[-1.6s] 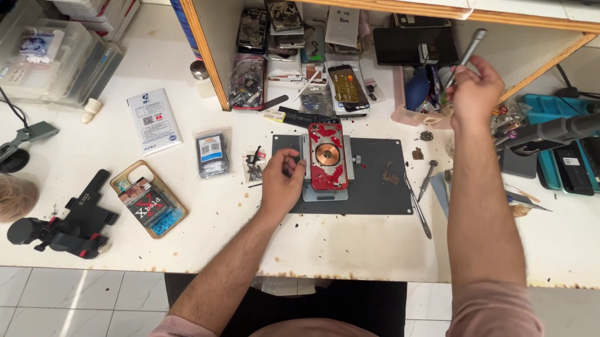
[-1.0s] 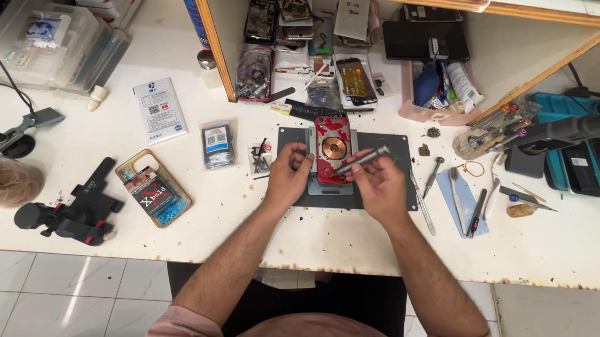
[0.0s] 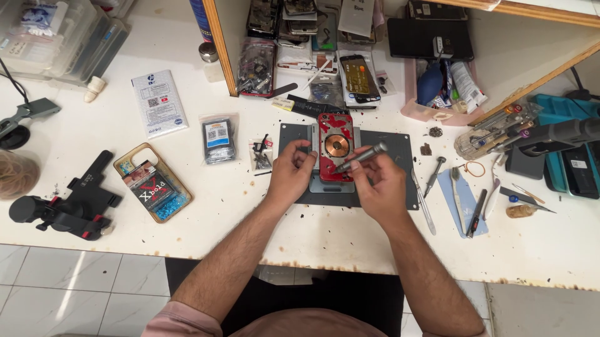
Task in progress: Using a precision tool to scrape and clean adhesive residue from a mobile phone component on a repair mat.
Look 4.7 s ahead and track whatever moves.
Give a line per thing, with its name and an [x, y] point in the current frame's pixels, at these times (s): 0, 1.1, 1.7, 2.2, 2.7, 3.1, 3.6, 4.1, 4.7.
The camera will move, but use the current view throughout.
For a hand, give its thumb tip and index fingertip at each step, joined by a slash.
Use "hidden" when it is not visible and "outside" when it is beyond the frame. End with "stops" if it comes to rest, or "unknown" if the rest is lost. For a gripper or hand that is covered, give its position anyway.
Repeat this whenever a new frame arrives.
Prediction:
gray metal glass-breaker pen: [361, 157] [361, 146] [359, 144] hidden hidden hidden hidden hidden hidden
left hand: [313, 154]/[310, 147] [312, 154]/[309, 145] [307, 143]/[317, 138] [369, 129]/[371, 153] [367, 133]/[370, 154] [363, 135]/[369, 155] [399, 103]/[397, 130] [388, 122]/[383, 149] [389, 126]/[384, 150]
right hand: [352, 163]/[354, 151] [373, 132]/[356, 159] [369, 129]/[353, 160] [368, 132]/[349, 152] [371, 136]/[347, 146] [372, 140]/[345, 141] [396, 103]/[355, 98] [380, 120]/[362, 142] [381, 123]/[365, 142]

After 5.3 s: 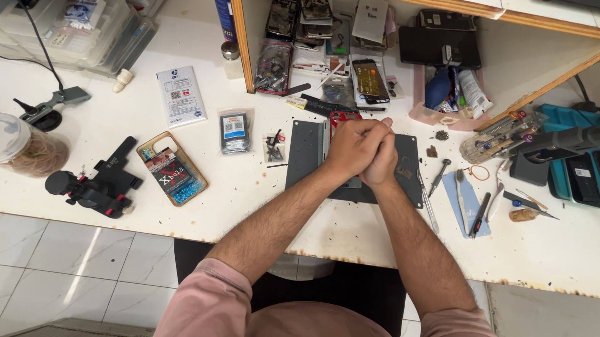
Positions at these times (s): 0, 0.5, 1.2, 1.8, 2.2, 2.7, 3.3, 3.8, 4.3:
left hand: [388, 124]/[388, 145] [385, 130]/[384, 152] [424, 95]/[424, 117] [386, 118]/[389, 145] [382, 119]/[384, 147] [371, 112]/[374, 139] [360, 113]/[363, 141] [357, 120]/[359, 147] [396, 87]/[394, 119]
right hand: [386, 123]/[365, 136] [387, 133]/[362, 138] [419, 94]/[389, 119] [370, 131]/[361, 146] [370, 131]/[360, 147] [359, 123]/[348, 135] [354, 133]/[340, 143] [350, 136]/[339, 146] [393, 96]/[369, 122]

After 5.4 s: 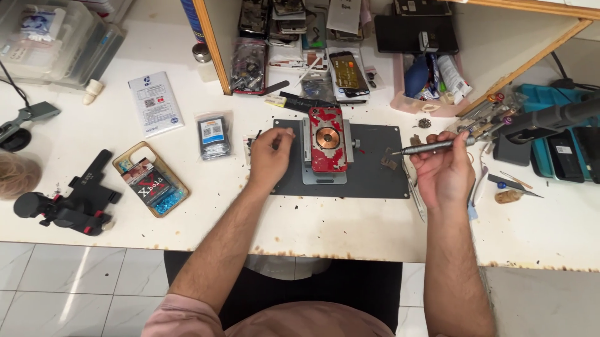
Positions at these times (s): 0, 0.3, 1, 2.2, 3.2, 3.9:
gray metal glass-breaker pen: [431, 147] [477, 144] [465, 174] stops
flat steel scalpel: [412, 191] [412, 191] [412, 191] [352, 158] [343, 167] [336, 165]
left hand: [289, 132]/[293, 135] [285, 142]/[290, 131] [295, 140]/[294, 132] [304, 148]/[300, 140] stops
right hand: [469, 135]/[441, 139] [485, 139]/[486, 139] [470, 180]/[471, 175] [364, 170]/[361, 163] [362, 185]/[358, 178] [359, 190]/[351, 180]

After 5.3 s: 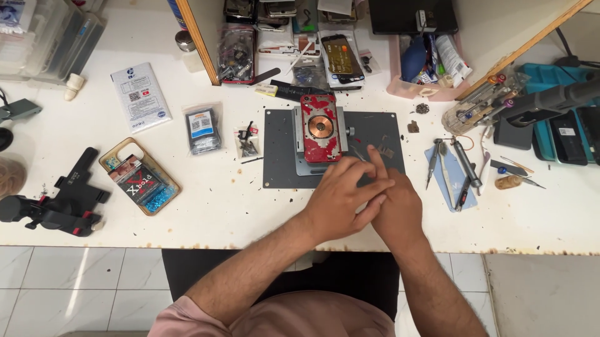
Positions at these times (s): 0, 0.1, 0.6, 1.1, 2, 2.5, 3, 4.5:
flat steel scalpel: [361, 157] [362, 157] [418, 160] [437, 185] stops
small amber dropper bottle: [508, 183] [508, 183] [508, 183] [508, 183] [396, 148] [356, 151] [354, 153] [342, 154]
left hand: [381, 197]/[389, 186] [377, 197]/[383, 190] [341, 194]/[342, 190] [307, 184]/[311, 184] [234, 200]/[235, 192] [231, 199]/[232, 192] [229, 198]/[234, 194] [231, 199]/[234, 197]
right hand: [373, 189]/[374, 149] [375, 188]/[372, 150] [422, 180]/[424, 169] [455, 189]/[471, 184] [386, 161]/[406, 134] [352, 155]/[354, 142] [350, 153]/[349, 146] [336, 152]/[335, 145]

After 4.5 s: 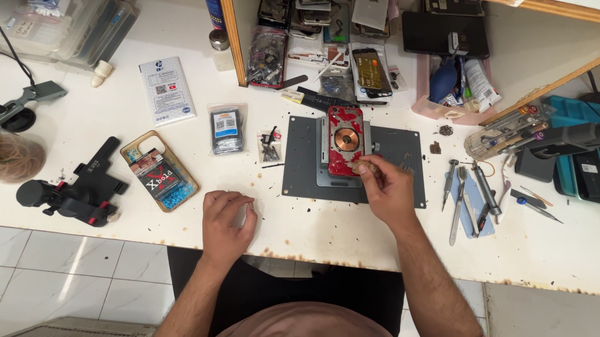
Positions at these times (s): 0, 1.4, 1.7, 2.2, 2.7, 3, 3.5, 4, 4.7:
flat steel scalpel: [457, 212] [457, 212] [457, 212] [457, 212] [457, 212] [457, 212] [464, 208] [476, 222] [531, 241]
small amber dropper bottle: [367, 168] [364, 174] [365, 174] [385, 170] [531, 198] [542, 219] [505, 177] stops
left hand: [249, 203]/[252, 201] [247, 203]/[252, 201] [247, 203]/[252, 202] [247, 202]/[252, 201] [251, 204]/[252, 203] [251, 204]/[252, 201] [275, 192]/[277, 188] [313, 153]/[316, 151] [310, 158]/[311, 156]
right hand: [360, 166]/[360, 159] [360, 175]/[359, 167] [361, 175]/[361, 167] [386, 172]/[386, 162] [518, 193]/[535, 189] [525, 217]/[540, 217] [458, 211]/[463, 218] [469, 220]/[470, 210] [511, 239]/[523, 236]

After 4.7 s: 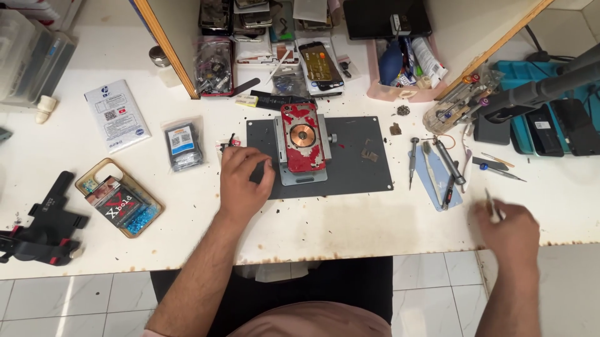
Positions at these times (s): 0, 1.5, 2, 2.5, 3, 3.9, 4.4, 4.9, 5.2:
flat steel scalpel: [491, 206] [346, 170] [329, 173] [329, 173] [322, 169] [323, 167] stops
left hand: [268, 160]/[269, 158] [280, 149]/[275, 135] [283, 149]/[275, 135] [284, 149]/[276, 132] stops
right hand: [480, 206]/[492, 202] [357, 176]/[353, 166] [348, 185]/[336, 174] [346, 183]/[335, 174] [350, 182]/[336, 175] [344, 170]/[339, 167] [346, 168]/[338, 166] [343, 171]/[339, 169] [340, 169]/[341, 165]

